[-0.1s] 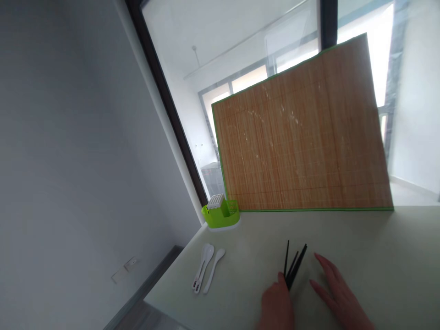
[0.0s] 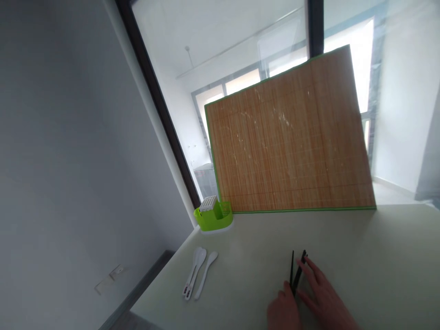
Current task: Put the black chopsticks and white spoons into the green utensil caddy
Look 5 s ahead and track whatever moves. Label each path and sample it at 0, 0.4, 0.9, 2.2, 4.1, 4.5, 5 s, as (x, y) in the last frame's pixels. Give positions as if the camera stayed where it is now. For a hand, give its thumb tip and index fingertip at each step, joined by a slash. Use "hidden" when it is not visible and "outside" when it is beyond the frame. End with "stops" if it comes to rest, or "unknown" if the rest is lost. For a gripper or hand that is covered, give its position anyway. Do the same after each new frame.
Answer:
bundle of black chopsticks: (293, 290) (301, 288) (299, 292) (310, 284) stops
bunch of white spoons: (199, 272) (199, 272) (199, 272) (225, 256) (325, 297) (344, 304) (344, 304)
right hand: (301, 289)/(298, 264) (300, 302)/(291, 283) (302, 306)/(291, 284) (314, 272)/(308, 264) (316, 283)/(310, 270) (317, 283)/(311, 269) unknown

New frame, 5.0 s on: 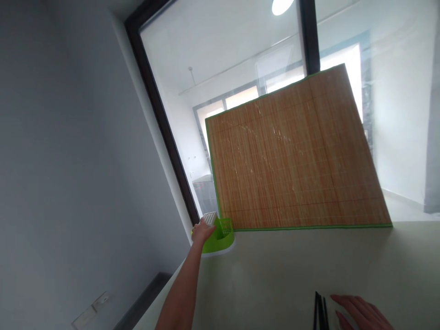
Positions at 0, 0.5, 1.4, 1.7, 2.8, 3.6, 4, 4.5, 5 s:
green utensil caddy: (216, 237) (230, 238) (332, 251) (337, 251) (333, 252) (333, 252) (332, 251) (324, 255) (324, 256)
pair of black chopsticks: hidden hidden hidden hidden (316, 329) outside outside (299, 312) (297, 294)
left hand: (214, 226)/(204, 218) (227, 222)/(217, 215) (339, 240)/(321, 225) (337, 252)/(320, 231) outside unknown

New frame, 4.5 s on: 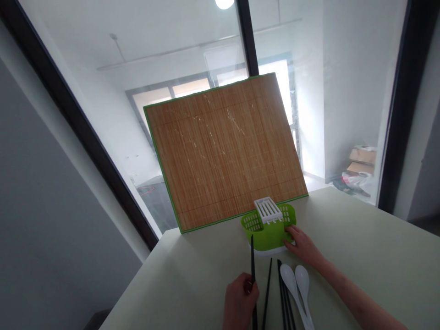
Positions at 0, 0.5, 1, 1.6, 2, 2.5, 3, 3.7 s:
pair of black chopsticks: (253, 281) (250, 267) (256, 274) (260, 273) (233, 209) (254, 215) stops
left hand: (253, 284)/(256, 286) (252, 271)/(252, 264) (255, 276)/(258, 276) (259, 271)/(262, 272) (236, 210)/(233, 207) (253, 215)/(253, 214) (253, 217)/(253, 208) (254, 217)/(252, 206)
right hand: (288, 240)/(283, 232) (274, 250)/(269, 241) (251, 266)/(253, 272) (256, 271)/(249, 267) (298, 238)/(292, 236) (291, 250)/(286, 249) stops

